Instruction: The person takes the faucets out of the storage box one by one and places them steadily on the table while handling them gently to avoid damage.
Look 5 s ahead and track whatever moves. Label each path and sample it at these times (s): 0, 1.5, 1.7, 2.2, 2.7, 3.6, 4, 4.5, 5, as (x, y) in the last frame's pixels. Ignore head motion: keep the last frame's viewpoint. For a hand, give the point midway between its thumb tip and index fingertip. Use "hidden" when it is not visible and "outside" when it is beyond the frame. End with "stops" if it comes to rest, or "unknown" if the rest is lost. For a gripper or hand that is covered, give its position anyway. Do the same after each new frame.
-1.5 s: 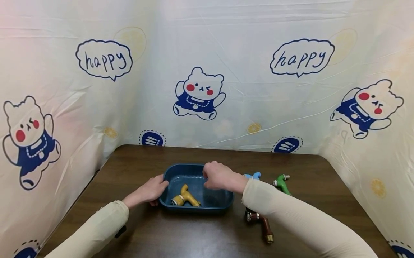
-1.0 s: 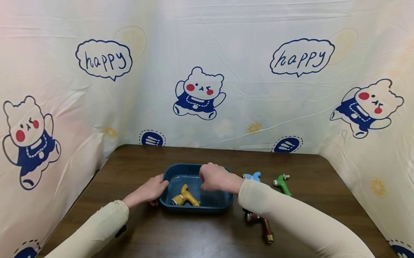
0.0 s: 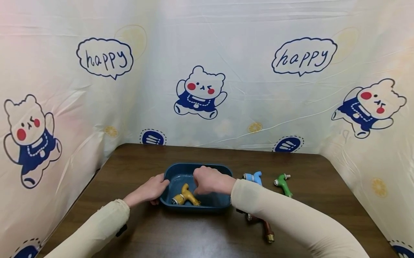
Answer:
yellow faucet: (187, 196) (187, 195) (186, 195) (188, 195) (190, 193) (194, 190) stops

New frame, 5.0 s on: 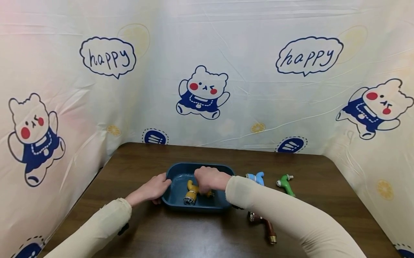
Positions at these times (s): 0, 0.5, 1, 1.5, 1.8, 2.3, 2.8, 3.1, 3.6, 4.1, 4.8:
yellow faucet: (195, 190) (195, 190) (195, 190) (195, 190) (196, 190) (197, 189) (199, 188) (199, 188) (201, 187) (204, 186) (207, 186)
right hand: (195, 190) (194, 190) (193, 191) (193, 190) (193, 190) (195, 190) (196, 190) (197, 190) (199, 190) (203, 189) (206, 189)

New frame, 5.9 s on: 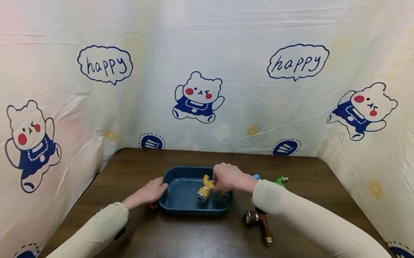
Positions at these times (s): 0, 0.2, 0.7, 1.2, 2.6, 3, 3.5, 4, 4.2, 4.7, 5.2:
yellow faucet: (210, 186) (211, 186) (214, 185) (218, 185) (231, 185) (237, 186) (241, 186) (246, 188) (248, 188) (254, 192) (259, 195)
right hand: (209, 190) (211, 189) (215, 189) (221, 189) (234, 191) (239, 191) (243, 192) (248, 194) (250, 195) (257, 199) (263, 203)

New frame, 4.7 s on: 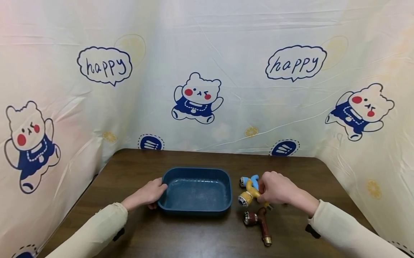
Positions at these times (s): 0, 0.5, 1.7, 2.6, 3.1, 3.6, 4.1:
yellow faucet: (252, 192) (258, 195) (272, 206) (284, 212) (289, 215) (292, 217) (292, 217)
right hand: (256, 199) (262, 203) (276, 214) (287, 221) (291, 224) (292, 227) (292, 227)

